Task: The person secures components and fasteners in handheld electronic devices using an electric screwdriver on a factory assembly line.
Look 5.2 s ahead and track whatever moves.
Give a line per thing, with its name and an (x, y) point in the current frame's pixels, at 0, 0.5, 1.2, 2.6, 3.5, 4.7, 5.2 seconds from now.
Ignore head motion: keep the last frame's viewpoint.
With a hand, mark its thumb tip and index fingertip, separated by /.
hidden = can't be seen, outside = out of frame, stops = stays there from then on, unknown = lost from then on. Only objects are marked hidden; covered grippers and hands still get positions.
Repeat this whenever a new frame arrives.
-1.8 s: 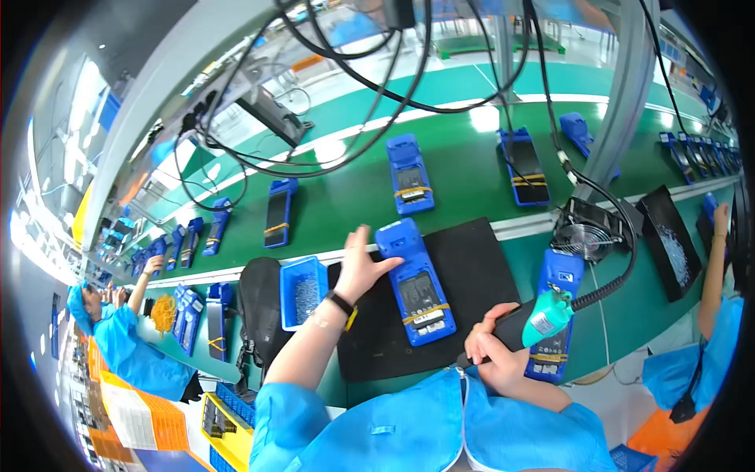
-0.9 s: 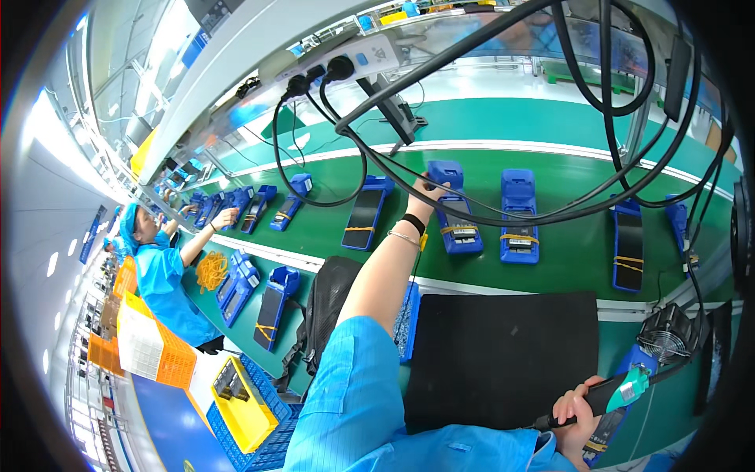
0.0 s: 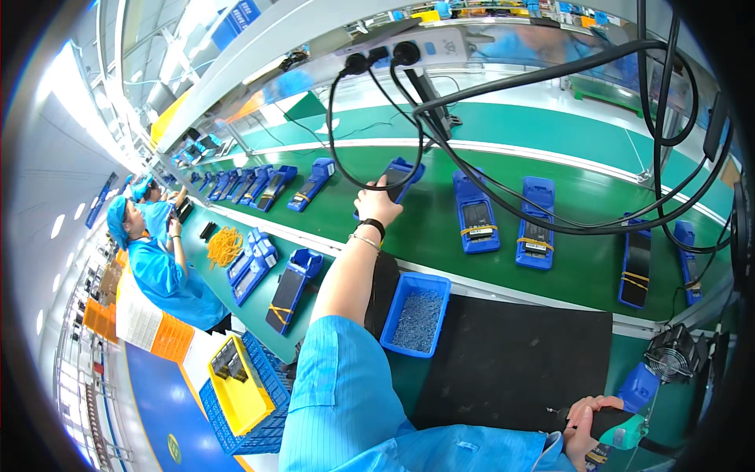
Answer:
green and black electric screwdriver: (613, 427) (619, 412) (619, 439) (615, 435) (624, 411) (605, 430) (602, 449)
blue handheld terminal with rubber band: (395, 184) (459, 277) (544, 357) stops
blue handheld terminal with rubber band: hidden hidden hidden (240, 273) (269, 239) (487, 356) (487, 356)
blue handheld terminal with rubber band: (635, 262) (635, 262) (635, 262) (635, 262) (635, 262) (635, 262) (605, 265)
left hand: (396, 208)/(382, 177) (443, 314)/(446, 278) (329, 234)/(308, 210) (278, 256)/(255, 234) (263, 250)/(254, 228) (592, 278)/(575, 220) (614, 266)/(609, 255)
right hand: (587, 409)/(602, 401) (597, 398)/(615, 386) (594, 427)/(614, 414) (596, 422)/(612, 410) (596, 402)/(611, 389) (575, 419)/(594, 408) (570, 435)/(592, 422)

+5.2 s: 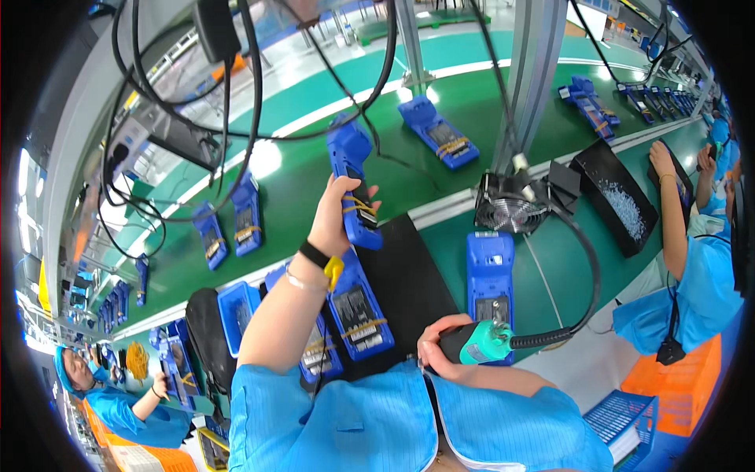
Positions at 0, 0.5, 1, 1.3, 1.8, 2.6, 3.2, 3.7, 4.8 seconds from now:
green and black electric screwdriver: (474, 342) (553, 333) (508, 286) (493, 284) (518, 282) (515, 313) (503, 326) (495, 342) (413, 290)
blue handheld terminal with rubber band: (354, 185) (402, 281) stops
left hand: (355, 182)/(360, 173) (402, 309)/(383, 263) (423, 352)/(427, 323) (424, 351)/(430, 329) (433, 350)/(437, 326) (418, 353)/(423, 327) (418, 355)/(423, 329) (418, 352)/(423, 327) (403, 369)/(414, 352)
right hand: (420, 349)/(430, 327) (495, 322)/(517, 298) (455, 288)/(470, 259) (451, 287)/(467, 257) (479, 280)/(489, 272) (471, 300)/(485, 273) (461, 331)/(476, 302) (443, 334)/(452, 319) (387, 294)/(397, 262)

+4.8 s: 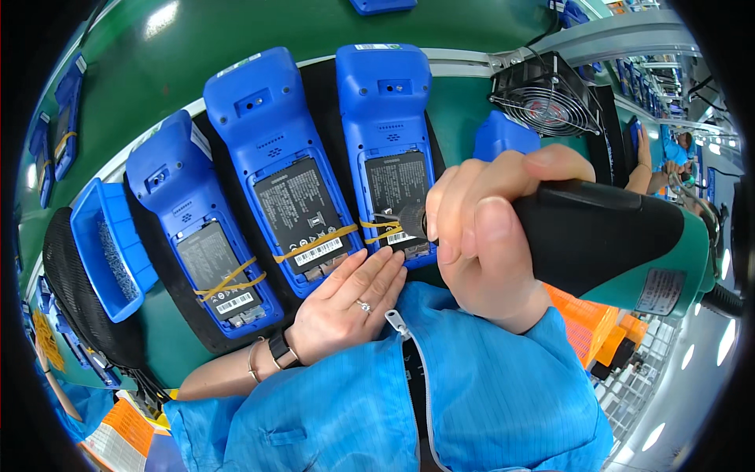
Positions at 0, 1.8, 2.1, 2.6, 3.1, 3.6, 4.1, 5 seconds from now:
green and black electric screwdriver: (602, 245) (557, 336) (543, 355) (550, 347) (604, 322) (557, 164) (545, 216) (556, 235)
left hand: (377, 296)/(397, 272) (369, 311)/(383, 291) (369, 313)/(383, 293) (361, 316)/(376, 293) (329, 279)/(330, 244) (335, 284)/(328, 247) stops
right hand: (485, 214)/(523, 148) (431, 308)/(466, 276) (420, 313)/(456, 300) (426, 305)/(466, 291) (463, 259)/(508, 205) (378, 137)/(400, 74) (382, 192)/(405, 131) (401, 195)/(428, 169)

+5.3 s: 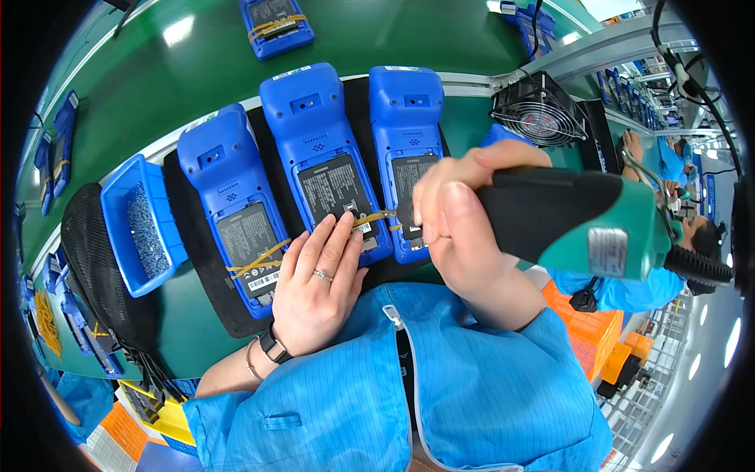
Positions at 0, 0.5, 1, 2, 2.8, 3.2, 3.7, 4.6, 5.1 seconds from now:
green and black electric screwdriver: (566, 221) (539, 198) (518, 173) (550, 262) (528, 288) (545, 252) (557, 241) (547, 241) (525, 255)
right hand: (449, 182)/(475, 145) (421, 171)/(440, 135) (381, 170)/(394, 151) (445, 249)/(476, 207) (420, 261)/(440, 253) (434, 245)/(463, 226) (456, 250)/(486, 203) (444, 258)/(471, 202) (397, 249)/(426, 196)

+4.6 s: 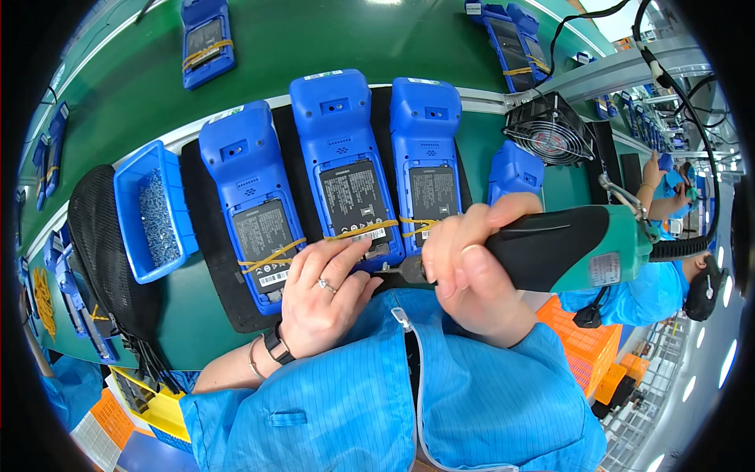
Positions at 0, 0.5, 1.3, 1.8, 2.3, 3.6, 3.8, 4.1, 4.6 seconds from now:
green and black electric screwdriver: (557, 249) (537, 260) (501, 230) (473, 243) (465, 238) (503, 266) (500, 273) (494, 303) (471, 302)
left hand: (368, 284)/(362, 276) (370, 307)/(386, 287) (368, 299)/(384, 275) (371, 304)/(378, 288) (375, 304)/(377, 295) (376, 305)/(387, 293) (377, 305)/(381, 299) (377, 313)/(375, 308) (377, 315)/(376, 308)
right hand: (462, 261)/(489, 210) (419, 251)/(450, 202) (360, 212)/(364, 159) (341, 219)/(342, 170) (325, 218)/(339, 195) (382, 275)/(403, 231) (375, 280)/(390, 243) (359, 293)/(375, 255) (347, 289)/(357, 264)

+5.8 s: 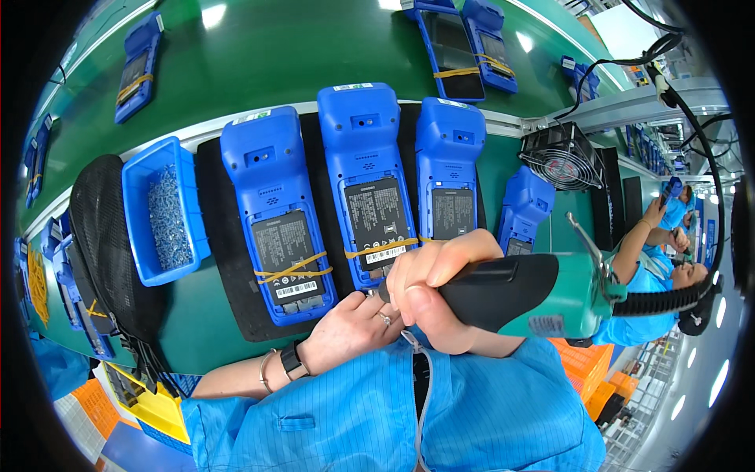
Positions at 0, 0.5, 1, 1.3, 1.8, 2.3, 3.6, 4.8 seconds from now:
green and black electric screwdriver: (519, 295) (566, 294) (548, 316) (517, 335) (467, 382) (498, 354) (609, 341) (575, 271)
blue handheld terminal with rubber band: (369, 186) (369, 186) (369, 186) (369, 186) (369, 186) (369, 186) (369, 186) (342, 123)
left hand: (388, 325)/(393, 321) (394, 343)/(420, 333) (391, 342)/(412, 331) (355, 329)/(373, 318) (352, 328)/(364, 321) (355, 326)/(373, 312) (112, 233)/(109, 224) (333, 87)/(317, 16)
right hand: (407, 291)/(432, 270) (475, 293)/(507, 241) (434, 311)/(473, 272) (386, 313)/(411, 285) (353, 329)/(360, 325) (376, 301)/(380, 299) (566, 335)/(592, 301) (531, 270)/(547, 250)

